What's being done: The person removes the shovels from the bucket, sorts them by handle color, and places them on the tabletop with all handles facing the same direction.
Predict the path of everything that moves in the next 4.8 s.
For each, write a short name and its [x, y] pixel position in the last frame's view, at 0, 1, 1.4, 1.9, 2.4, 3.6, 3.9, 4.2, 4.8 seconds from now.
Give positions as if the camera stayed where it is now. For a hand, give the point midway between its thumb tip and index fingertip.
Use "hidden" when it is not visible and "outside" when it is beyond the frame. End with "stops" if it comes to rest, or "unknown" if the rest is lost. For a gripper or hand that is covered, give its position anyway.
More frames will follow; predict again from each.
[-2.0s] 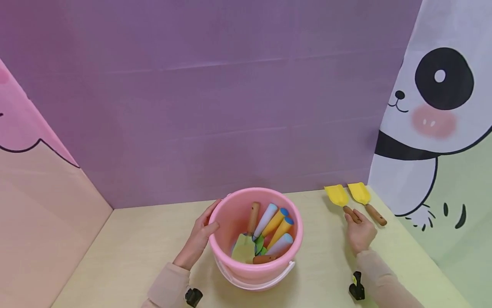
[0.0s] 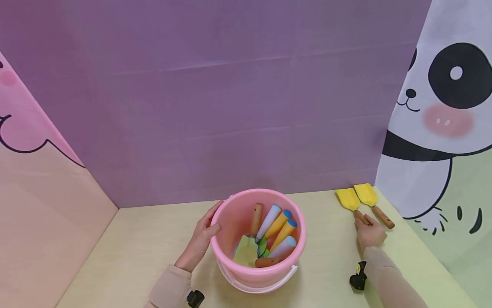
right hand: [351, 214] [351, 213] [353, 214] [354, 216] [358, 215] [303, 196] [280, 202] [263, 202] [250, 214]

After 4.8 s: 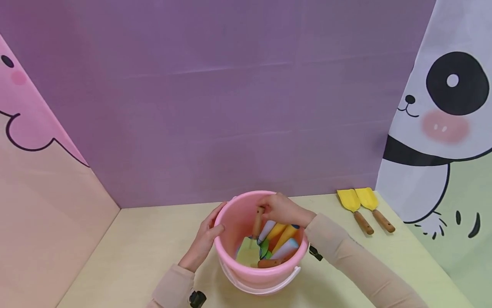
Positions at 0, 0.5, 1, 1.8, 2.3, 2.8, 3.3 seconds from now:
green shovel with wooden handle: [254, 239] [254, 239] [257, 241] [256, 246] [259, 248] [259, 248] [265, 238]
right hand: [252, 215] [254, 212] [254, 212] [254, 230] [254, 243] [255, 242] [262, 229]

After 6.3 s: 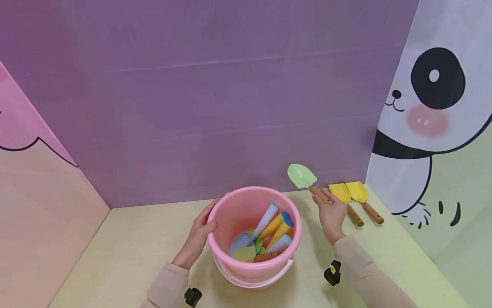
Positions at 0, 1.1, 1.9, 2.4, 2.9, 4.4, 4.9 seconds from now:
green shovel with wooden handle: [311, 187] [318, 201] [321, 210] stops
right hand: [309, 191] [315, 205] [316, 211] [318, 214] stops

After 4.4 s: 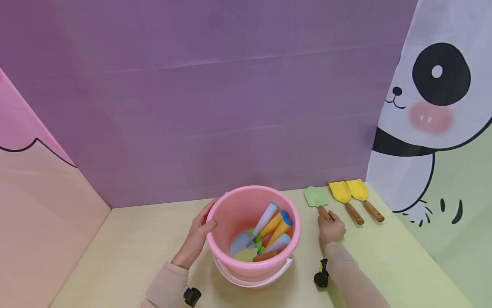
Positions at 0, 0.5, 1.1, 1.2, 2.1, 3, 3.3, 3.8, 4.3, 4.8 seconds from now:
right hand: [316, 212] [318, 214] [320, 213] [320, 211] [292, 183] [259, 243] [260, 252] [259, 258] [255, 258] [247, 235]

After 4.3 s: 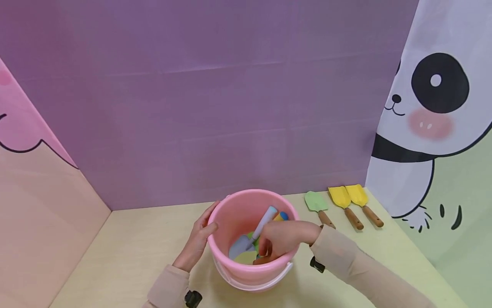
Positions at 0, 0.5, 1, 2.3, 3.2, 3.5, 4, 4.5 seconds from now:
green shovel with wooden handle: [254, 261] [250, 253] [247, 247] [249, 247] [258, 227] [267, 211] [293, 178] [300, 178]
right hand: [257, 261] [249, 237] [245, 235] [243, 244] [255, 224] [266, 209] [296, 180] [299, 180]

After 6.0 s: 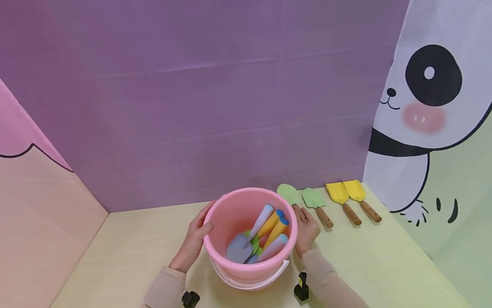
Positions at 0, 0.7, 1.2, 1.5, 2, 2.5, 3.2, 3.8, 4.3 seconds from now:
right hand: [290, 206] [292, 212] [292, 213] [293, 212] [293, 211] [293, 211] [294, 213] [304, 201] [288, 184]

